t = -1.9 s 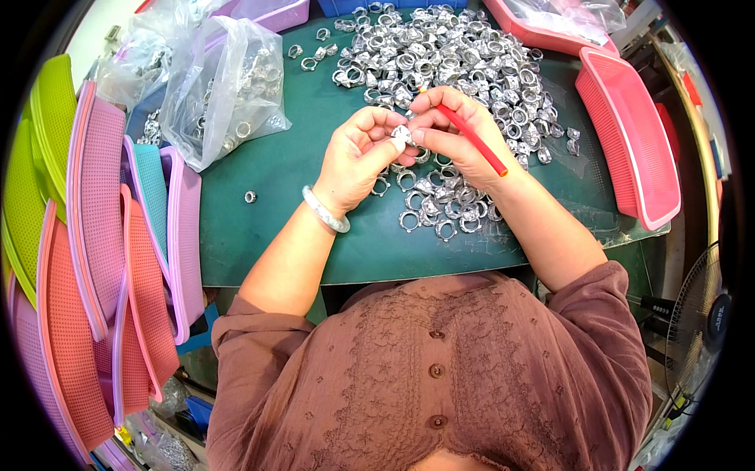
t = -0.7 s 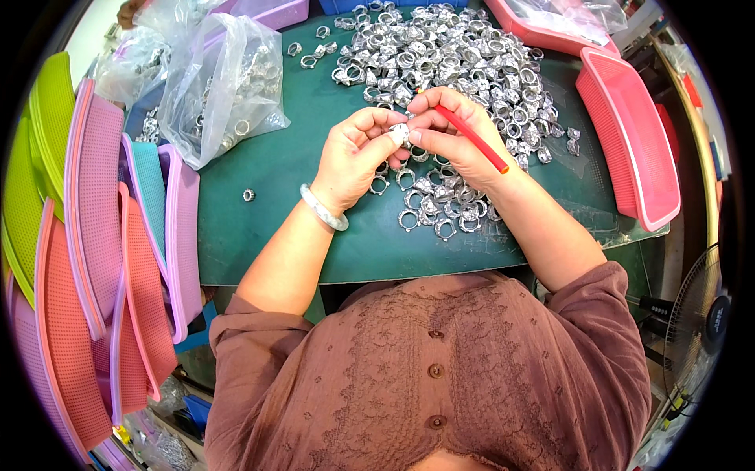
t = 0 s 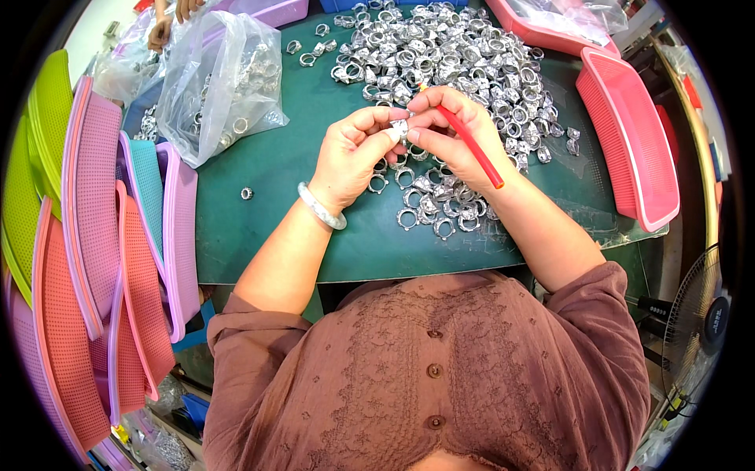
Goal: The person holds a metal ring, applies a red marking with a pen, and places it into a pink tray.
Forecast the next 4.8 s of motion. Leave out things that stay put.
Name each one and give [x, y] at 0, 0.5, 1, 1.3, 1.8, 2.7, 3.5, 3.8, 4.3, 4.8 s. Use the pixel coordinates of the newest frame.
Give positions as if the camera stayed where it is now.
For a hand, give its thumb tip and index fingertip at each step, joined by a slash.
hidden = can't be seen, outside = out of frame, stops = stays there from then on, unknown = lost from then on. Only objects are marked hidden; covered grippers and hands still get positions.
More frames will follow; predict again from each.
red marking pen: [467, 139] [464, 141] [462, 141] [463, 141] [464, 142] [480, 126] [484, 126] [478, 129] [489, 126] [483, 126]
silver metal ring: [400, 128] [400, 127] [400, 128] [401, 128] [400, 128] [392, 122] stops
left hand: [396, 132]/[406, 116] [395, 130]/[406, 115] [393, 129]/[406, 114] [393, 130]/[406, 113] [393, 129]/[407, 114] [383, 124]/[397, 110] [381, 122]/[396, 109] [386, 125]/[398, 111] [383, 123]/[393, 98] [387, 126]/[394, 95]
right hand: [412, 132]/[412, 111] [413, 132]/[411, 111] [412, 133]/[411, 109] [412, 133]/[412, 110] [413, 132]/[410, 112] [418, 131]/[416, 121] [421, 129]/[420, 119] [416, 133]/[415, 123] [431, 111]/[419, 98] [428, 108]/[414, 94]

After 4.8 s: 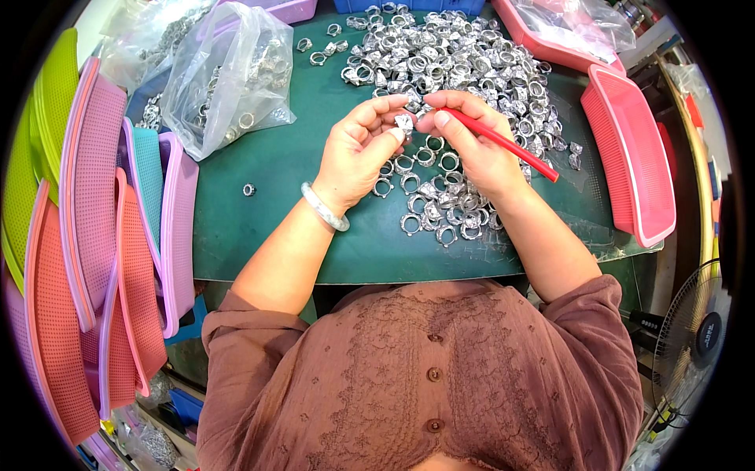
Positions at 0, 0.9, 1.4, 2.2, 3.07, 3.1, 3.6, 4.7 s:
red marking pen: [492, 137] [490, 141] [486, 144] [471, 162] [468, 162] [468, 161] [487, 147] [483, 148]
silver metal ring: [403, 125] [409, 126] [410, 127] [410, 128] [410, 130] [410, 130] [401, 117] [376, 152]
left hand: [396, 130]/[405, 100] [406, 136]/[406, 94] [404, 142]/[406, 94] [411, 141]/[415, 111] [414, 147]/[416, 110] [414, 147]/[416, 110] [394, 126]/[404, 96] [392, 112]/[396, 120]
right hand: [438, 116]/[426, 100] [433, 122]/[424, 103] [429, 132]/[424, 102] [424, 138]/[420, 107] [422, 140]/[419, 108] [422, 140]/[419, 108] [446, 115]/[443, 90] [431, 126]/[427, 95]

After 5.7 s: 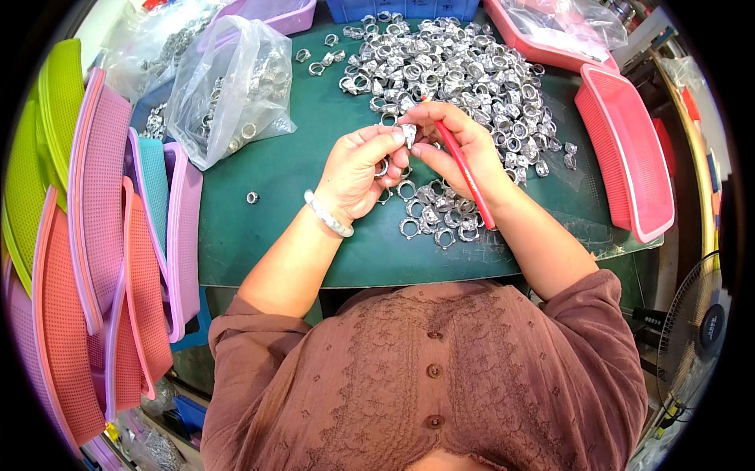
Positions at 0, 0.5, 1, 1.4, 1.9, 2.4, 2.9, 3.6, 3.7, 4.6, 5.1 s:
left hand: [397, 134]/[404, 141] [400, 135]/[404, 137] [399, 136]/[404, 139] [400, 139]/[405, 138] [399, 140]/[407, 139] [400, 140]/[406, 139] [400, 139]/[406, 138] [402, 141]/[407, 139] [402, 141]/[407, 139] [405, 144]/[410, 138] [408, 147]/[412, 133]

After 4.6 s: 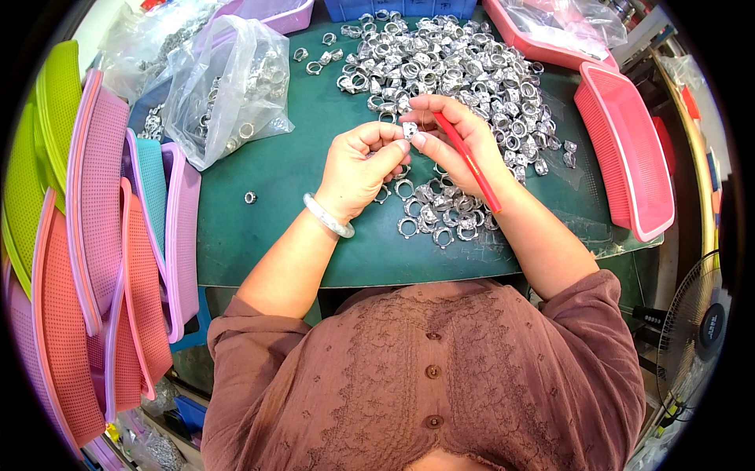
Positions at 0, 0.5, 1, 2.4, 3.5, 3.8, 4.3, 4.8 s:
red marking pen: [464, 153] [464, 157] [463, 159] [456, 161] [414, 197] [436, 159] [448, 152] [444, 158]
silver metal ring: [410, 131] [412, 130] [412, 131] [407, 134] [362, 152] [375, 149] stops
left hand: [403, 143]/[408, 137] [406, 146]/[411, 132] [401, 139]/[400, 128] [404, 148]/[408, 120] [374, 120]/[381, 114] [411, 149]/[408, 125] [408, 153]/[412, 125] [405, 152]/[408, 123]
right hand: [416, 140]/[412, 105] [416, 141]/[413, 104] [415, 143]/[413, 104] [417, 146]/[415, 98] [415, 166]/[402, 154] [423, 133]/[422, 112] stops

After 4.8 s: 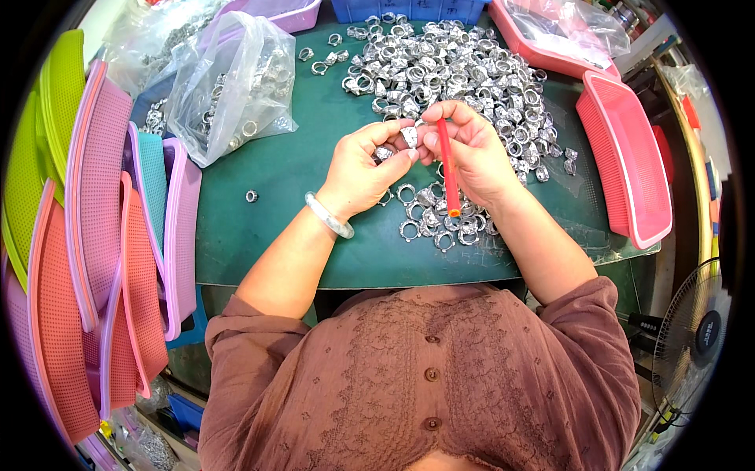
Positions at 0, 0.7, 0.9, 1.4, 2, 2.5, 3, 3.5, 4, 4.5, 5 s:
red marking pen: [448, 162] [446, 164] [446, 166] [443, 167] [447, 165] [445, 171] [443, 173] [433, 178] stops
right hand: [429, 136]/[427, 118] [428, 135]/[426, 120] [428, 135]/[426, 120] [428, 136]/[426, 119] [429, 137]/[427, 119] [425, 143]/[430, 122] stops

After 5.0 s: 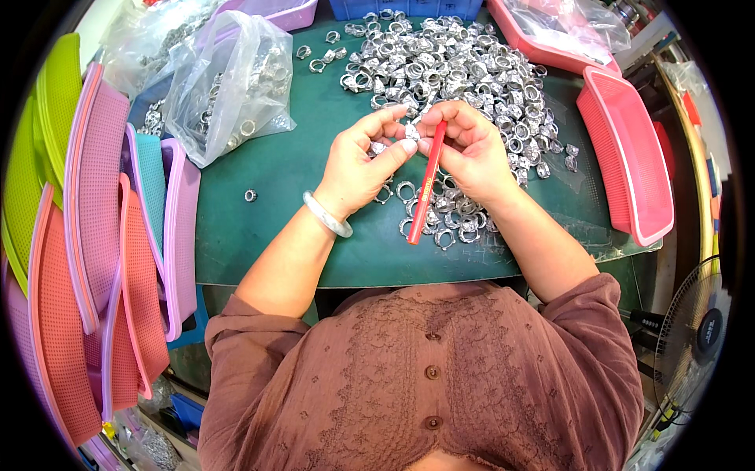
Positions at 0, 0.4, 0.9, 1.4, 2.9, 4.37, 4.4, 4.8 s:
left hand: [409, 146]/[409, 116] [412, 150]/[411, 120] [413, 152]/[412, 118] [412, 152]/[411, 117] [408, 151]/[411, 123] [398, 140]/[412, 119] [397, 138]/[411, 118] [396, 140]/[405, 133]

